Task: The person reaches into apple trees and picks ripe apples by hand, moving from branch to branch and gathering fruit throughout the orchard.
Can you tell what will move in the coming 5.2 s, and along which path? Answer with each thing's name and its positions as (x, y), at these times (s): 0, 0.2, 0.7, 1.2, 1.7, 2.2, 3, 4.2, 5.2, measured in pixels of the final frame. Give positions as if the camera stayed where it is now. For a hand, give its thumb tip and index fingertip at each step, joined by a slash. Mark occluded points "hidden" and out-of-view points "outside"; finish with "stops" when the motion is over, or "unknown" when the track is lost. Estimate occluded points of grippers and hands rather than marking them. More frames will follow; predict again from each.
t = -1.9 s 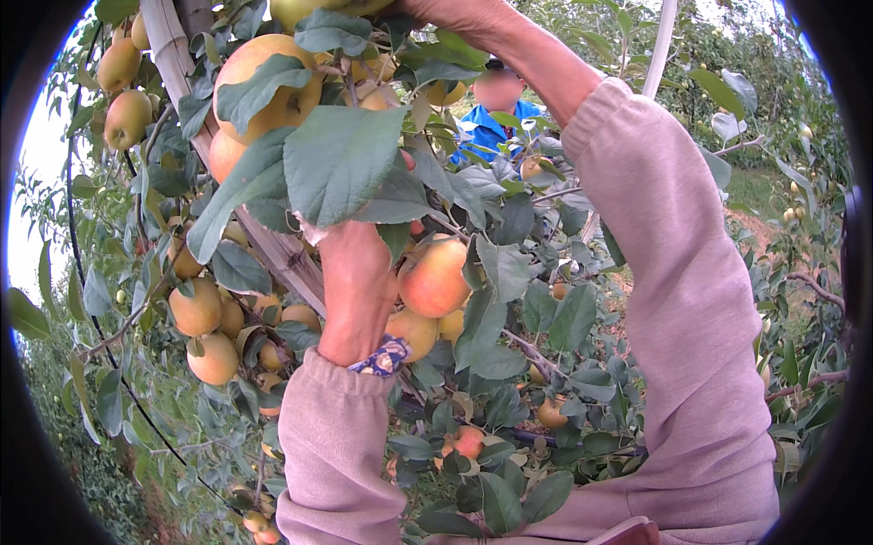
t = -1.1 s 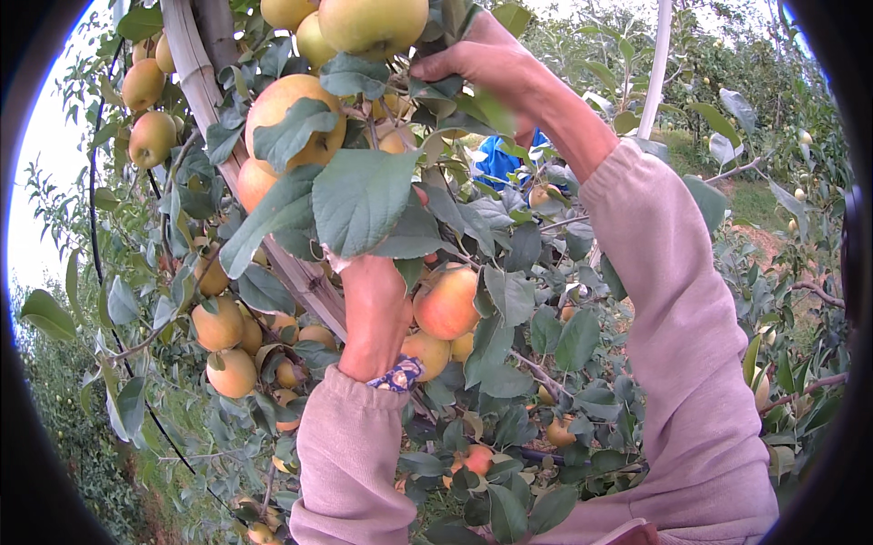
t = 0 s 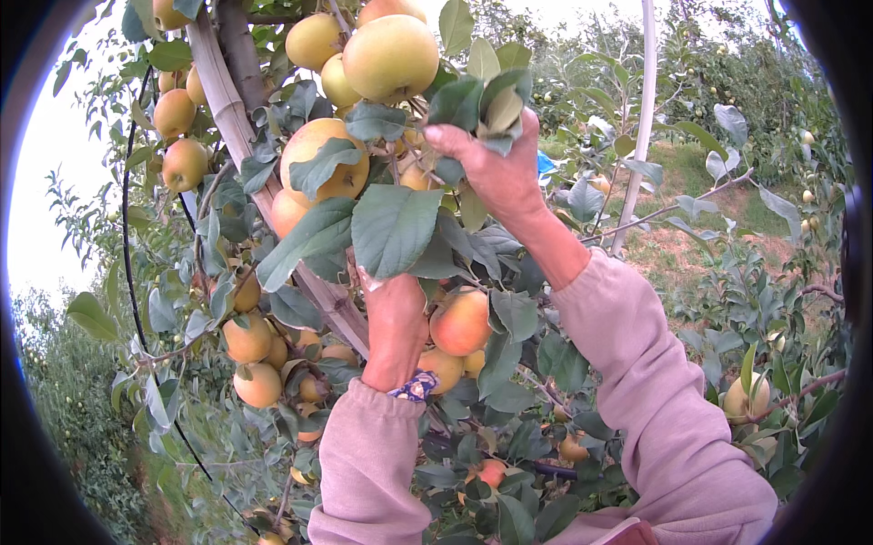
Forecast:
bunch of green apple leaves: (484, 105) (478, 171) (455, 139) (411, 194) (422, 230) (491, 245) (517, 97) (431, 93) (418, 41)
left hand: (418, 235)/(412, 217) (426, 230)/(418, 212) (416, 234)/(414, 216) (413, 227)/(412, 212) (447, 238)/(448, 224) (457, 237)/(456, 236) (448, 244)/(463, 223) (405, 261)/(409, 236) (340, 277)/(364, 263)
right hand: (425, 141)/(433, 118) (436, 203)/(442, 179) (433, 177)/(436, 157) (417, 199)/(410, 177) (431, 235)/(422, 204) (475, 255)/(463, 227) (466, 139)/(468, 93) (423, 104)/(435, 63) (389, 67)/(407, 30)

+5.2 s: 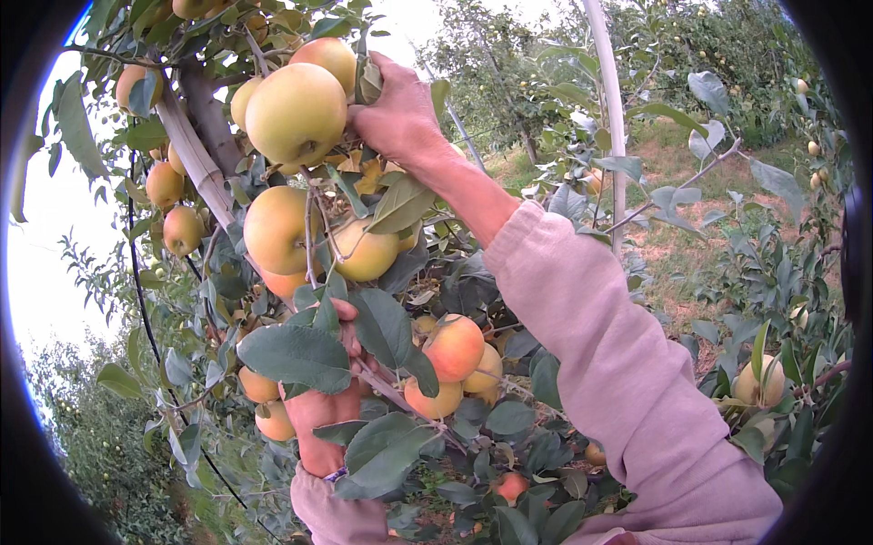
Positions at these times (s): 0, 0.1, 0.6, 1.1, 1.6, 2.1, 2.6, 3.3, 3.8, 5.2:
bunch of green apple leaves: (366, 79) (377, 70) outside (332, 12) (324, 19) outside (183, 27) hidden hidden (243, 45)
left hand: (317, 329)/(342, 311) (321, 328)/(333, 305) (370, 308)/(374, 291) (376, 307)/(391, 293) (375, 299)/(390, 286) (418, 295)/(406, 258) (337, 279)/(274, 260) (334, 275)/(282, 256) (336, 284)/(280, 263) (332, 286)/(279, 263)
right hand: (342, 112)/(355, 69) (353, 103)/(357, 84) outside (337, 28)/(315, 19) (337, 31)/(302, 9) outside (172, 45)/(193, 36) (203, 24)/outside (197, 37)/(201, 29) (200, 42)/(211, 47)

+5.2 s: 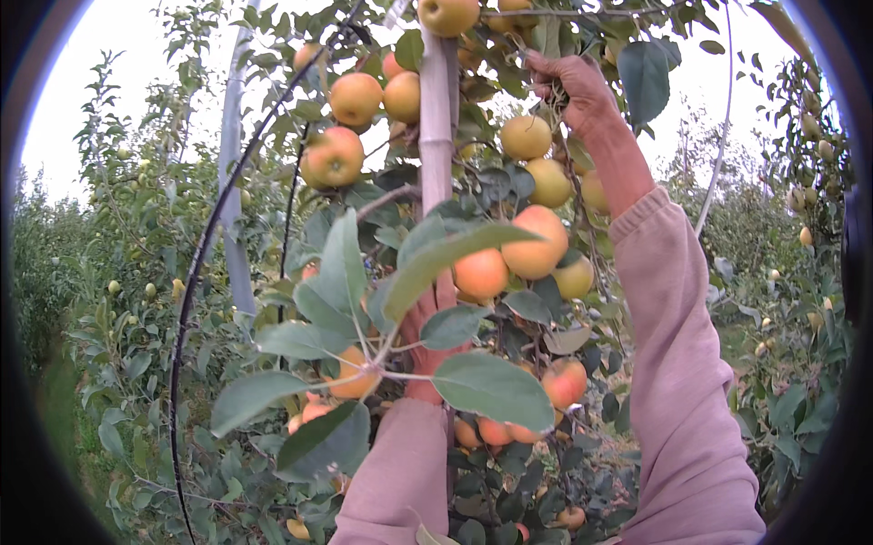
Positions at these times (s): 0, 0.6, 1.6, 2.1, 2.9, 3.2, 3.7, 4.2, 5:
bunch of green apple leaves: (552, 93) (560, 514) (551, 287) (504, 172) (473, 219) (496, 166) (526, 176) (556, 330) (573, 452)
left hand: (453, 308)/(440, 262) (492, 351)/(493, 321) (500, 282)/(502, 276) (518, 283)/(513, 279) (514, 281)/(514, 280) (500, 284)/(495, 277) (508, 306)/(504, 297) (517, 314)/(515, 317) (526, 394)/(521, 386)
right hand: (526, 52)/(525, 63) (573, 531)/(542, 520) (520, 302)/(524, 293) (493, 199)/(503, 149) (496, 226)/(485, 216) (525, 175)/(521, 168) (531, 195)/(518, 163) (566, 337)/(548, 324) (576, 456)/(571, 442)

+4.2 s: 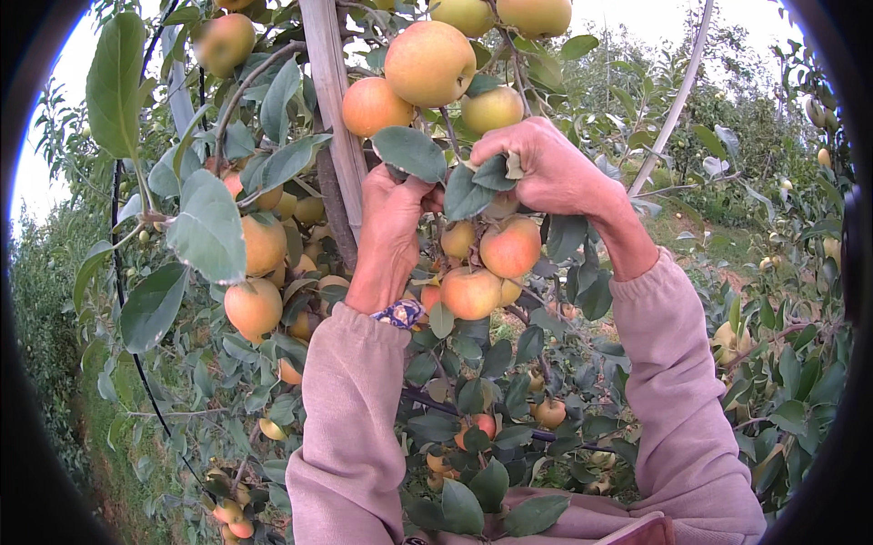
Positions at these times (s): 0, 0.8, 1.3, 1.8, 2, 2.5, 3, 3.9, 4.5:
bunch of green apple leaves: (488, 177) (535, 338) (596, 336) (610, 328) (615, 326) (591, 342) (511, 259) (472, 262) hidden
branch with a cluster of red-yellow apples: (496, 270) (498, 269) (501, 287) (506, 286) (509, 283) (487, 289) (472, 296) (468, 297) (485, 297)
left hand: (437, 159)/(439, 164) (470, 260)/(466, 251) (481, 269)/(478, 258) (466, 257)/(467, 255) (431, 237)/(438, 249) (472, 267)/(479, 243) (432, 279)/(442, 256) (425, 283)/(434, 259) (467, 272)/(483, 245)
right hand: (505, 187)/(475, 169) (540, 342)/(533, 324) (575, 353)/(578, 338) (582, 345)/(597, 322) (589, 347)/(602, 330) (569, 347)/(575, 334) (492, 284)/(493, 244) (462, 291)/(459, 252) (515, 233)/(499, 211)

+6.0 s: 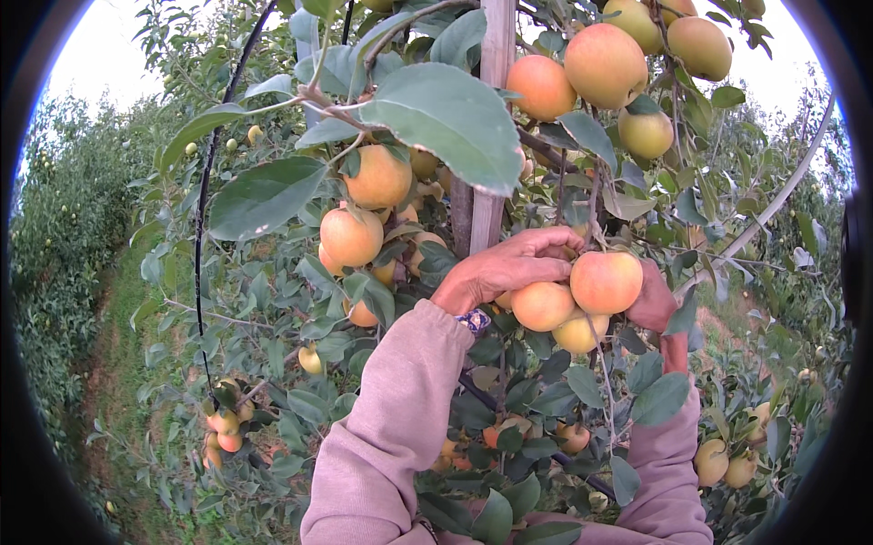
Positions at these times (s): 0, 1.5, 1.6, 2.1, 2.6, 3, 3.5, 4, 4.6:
bunch of green apple leaves: hidden (664, 299) (666, 297) (698, 286) (681, 282) (683, 352) (581, 405) (521, 373) (548, 380)
branch with a cluster of red-yellow apples: (581, 300) (598, 303) (597, 302) (612, 293) (600, 283) stops
left hand: (572, 273)/(586, 254) (571, 320)/(561, 278) (579, 320)/(565, 280) (603, 312)/(600, 301) (539, 343)/(525, 324) (542, 333)/(531, 311) (523, 340)/(525, 329) (512, 364)/(515, 355) (502, 350)/(505, 342)
right hand: (599, 300)/(591, 267) (631, 307)/(634, 288) (636, 303)/(637, 285) (666, 294)/(667, 275) (652, 282)/(660, 267) (677, 307)/(695, 294) (564, 393)/(577, 383) (517, 386)/(528, 354) (521, 375)/(536, 361)

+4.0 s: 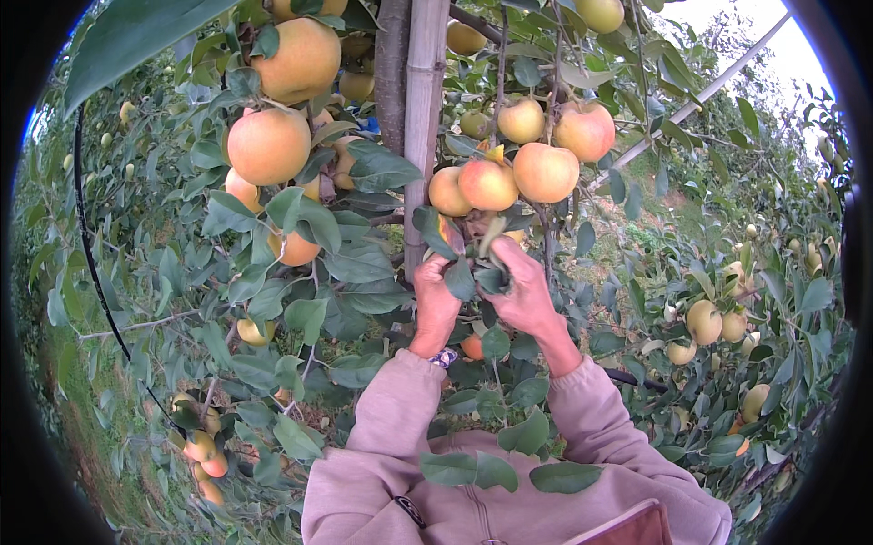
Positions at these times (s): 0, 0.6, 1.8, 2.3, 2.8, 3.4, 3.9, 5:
bunch of green apple leaves: (484, 270) (513, 271) (473, 290) (441, 279) hidden hidden hidden hidden
left hand: (470, 263)/(469, 253) (453, 252)/(453, 243) (449, 251)/(457, 241) (437, 261)/(447, 252) (454, 262)/(442, 239) (452, 257)/(437, 239) (449, 258)/(432, 239) (437, 260)/(433, 238)
right hand: (483, 285)/(487, 247) (484, 273)/(494, 255) (473, 310)/(480, 292) (474, 294)/(469, 279) (501, 226)/(505, 210) (508, 229)/(510, 207) (496, 211)/(493, 185) (504, 213)/(493, 205)

